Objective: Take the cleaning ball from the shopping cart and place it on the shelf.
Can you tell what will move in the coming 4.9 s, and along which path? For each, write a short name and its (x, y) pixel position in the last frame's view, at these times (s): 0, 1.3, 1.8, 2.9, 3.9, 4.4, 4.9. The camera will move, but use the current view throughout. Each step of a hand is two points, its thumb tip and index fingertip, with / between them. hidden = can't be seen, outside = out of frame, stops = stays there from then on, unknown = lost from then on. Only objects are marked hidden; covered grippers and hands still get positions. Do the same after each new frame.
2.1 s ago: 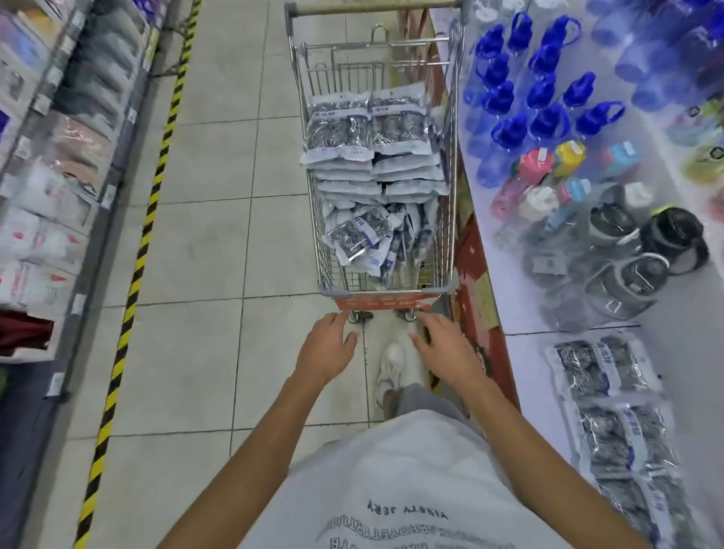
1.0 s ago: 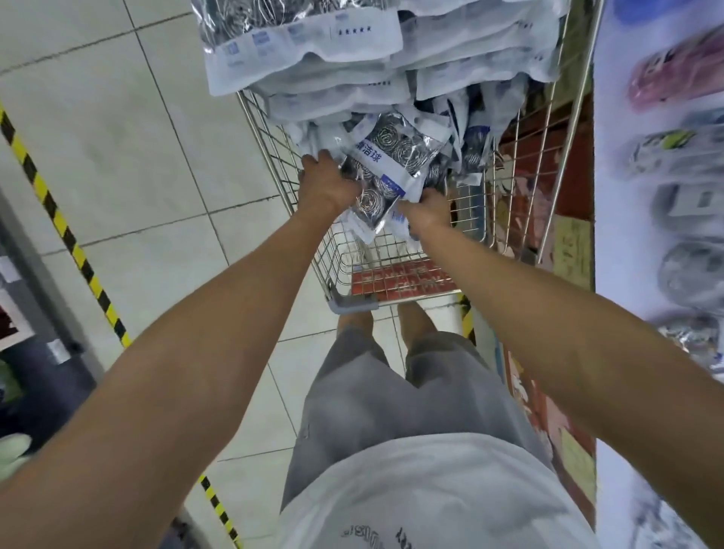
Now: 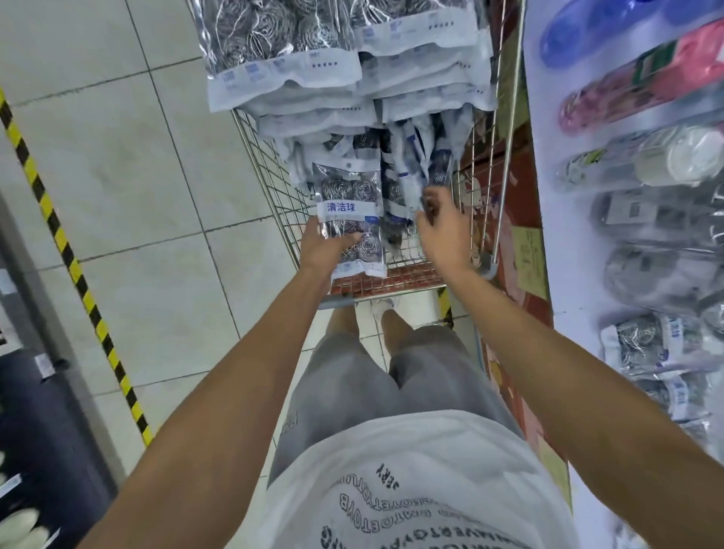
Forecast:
small steel scourer pack: (348, 217) (354, 219) (418, 257) (622, 529) (693, 377) (677, 346) (686, 347)
small steel scourer pack: (437, 175) (414, 193) (497, 254) (595, 515) (659, 417) (656, 398) (679, 404)
left hand: (362, 237)/(332, 218) (359, 263)/(349, 223) (406, 296)/(405, 237) (607, 533)/(618, 491) (677, 387)/(684, 360) (670, 355)/(649, 323) (674, 355)/(648, 320)
right hand: (416, 213)/(423, 193) (417, 221)/(434, 200) (519, 288)/(522, 268) outside (692, 447)/(678, 444) (681, 423)/(678, 426) (697, 435)/(699, 444)

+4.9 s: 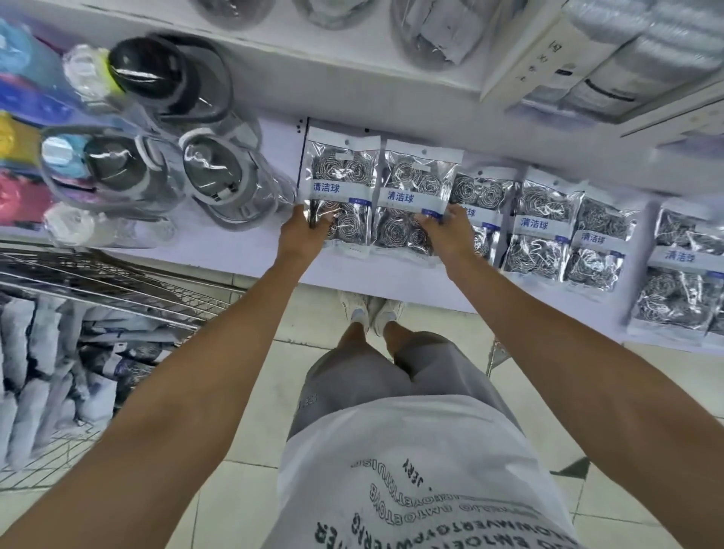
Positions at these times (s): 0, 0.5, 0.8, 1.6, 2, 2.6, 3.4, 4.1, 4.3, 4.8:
small steel scourer pack: hidden hidden hidden (118, 406) (118, 406) (136, 384) (125, 397) (43, 515) (49, 531) (201, 498)
small steel scourer pack: hidden hidden hidden (134, 382) (134, 382) (153, 353) (134, 352) (73, 421) (115, 442) (305, 446)
left hand: (329, 212)/(307, 209) (306, 295)/(288, 282) (261, 417)/(247, 408) (131, 541)/(126, 529) (105, 473)/(111, 466) (139, 397)/(151, 401) (122, 412)/(134, 406) outside/(33, 517) outside/(8, 545) (206, 535)/(170, 496)
right hand: (419, 215)/(437, 211) (394, 276)/(391, 256) (327, 361)/(316, 328) (159, 478)/(155, 441) (130, 406)/(139, 386) (151, 351)/(158, 336) (115, 328)/(121, 326) (31, 380)/(39, 391) (65, 413)/(91, 405) (304, 443)/(307, 417)

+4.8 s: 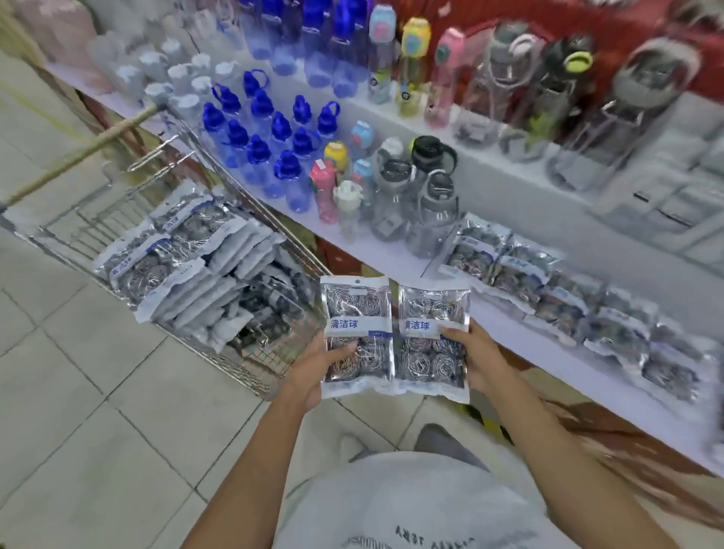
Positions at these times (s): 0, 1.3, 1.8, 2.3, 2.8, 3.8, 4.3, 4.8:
small steel scourer pack: (358, 335) (584, 308) (573, 294) stops
small steel scourer pack: (433, 341) (702, 387) (687, 357) (679, 355) (686, 355) stops
left hand: (364, 345)/(347, 317) (593, 310)/(563, 301) (579, 296)/(555, 290) (571, 294)/(548, 282) (586, 296)/(568, 286) (380, 433)/(360, 433) (232, 405)/(212, 407) (133, 304)/(125, 314)
right hand: (437, 332)/(442, 321) (711, 383)/(711, 390) (696, 355)/(711, 368) (689, 355)/(703, 366) (708, 354)/(705, 348) (449, 370)/(439, 352) (324, 346)/(320, 335) (214, 229)/(222, 224)

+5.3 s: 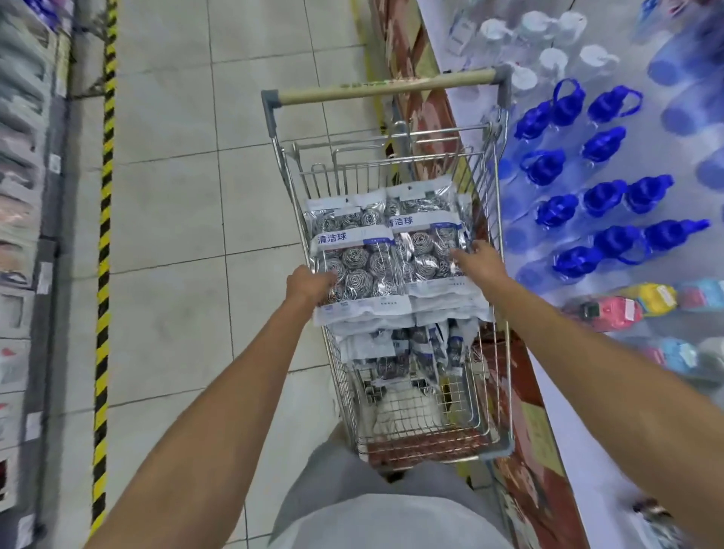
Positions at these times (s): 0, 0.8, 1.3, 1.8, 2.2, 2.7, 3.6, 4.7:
large steel scourer pack: (356, 260) (369, 282) (371, 357) (393, 453) outside outside outside outside
large steel scourer pack: (430, 240) (445, 269) (471, 341) (527, 520) outside outside outside outside
left hand: (336, 272)/(318, 279) (360, 292)/(352, 284) (354, 374)/(342, 339) (373, 460)/(366, 399) outside outside outside outside
right hand: (449, 250)/(471, 243) (449, 285)/(457, 278) (484, 370)/(506, 332) outside/(554, 522) outside outside outside outside

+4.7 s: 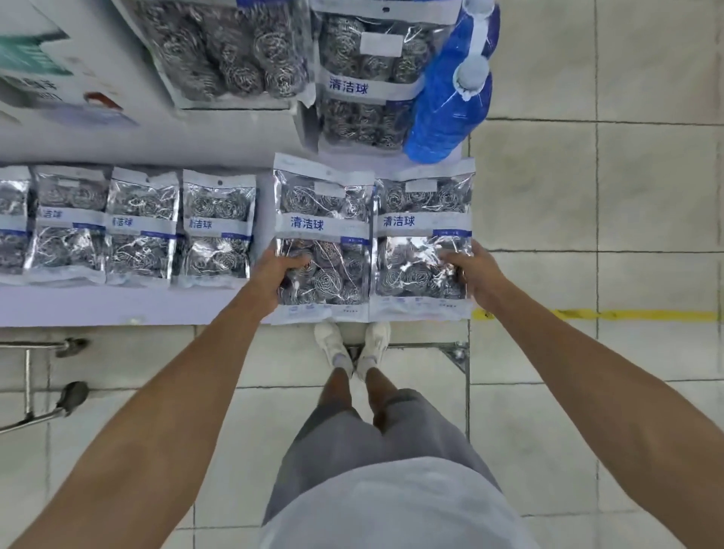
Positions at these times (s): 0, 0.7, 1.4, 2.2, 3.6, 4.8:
left hand: (315, 263)/(283, 241) (305, 261)/(267, 247) (82, 485)/(76, 484) outside outside outside
right hand: (436, 257)/(453, 244) (447, 260)/(465, 243) (149, 389)/(136, 346) outside outside outside

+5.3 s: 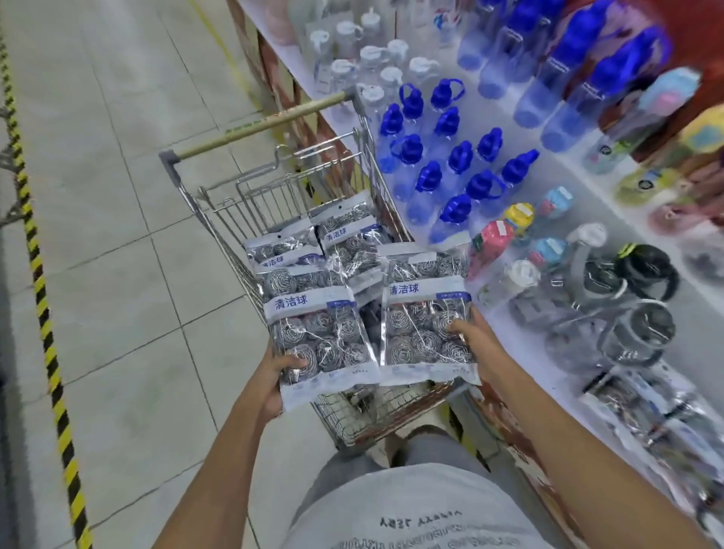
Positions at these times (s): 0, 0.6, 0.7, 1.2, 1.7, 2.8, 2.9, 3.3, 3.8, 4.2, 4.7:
large steel scourer pack: (317, 328) (437, 431) (473, 450) outside outside outside outside outside outside outside outside
large steel scourer pack: (427, 311) (548, 483) (589, 527) outside outside outside outside outside outside outside outside
left hand: (312, 371)/(296, 329) (412, 479)/(408, 410) (452, 500)/(439, 431) outside outside outside outside outside outside outside outside
right hand: (445, 328)/(456, 303) (598, 520)/(607, 498) outside outside outside outside outside outside outside outside outside

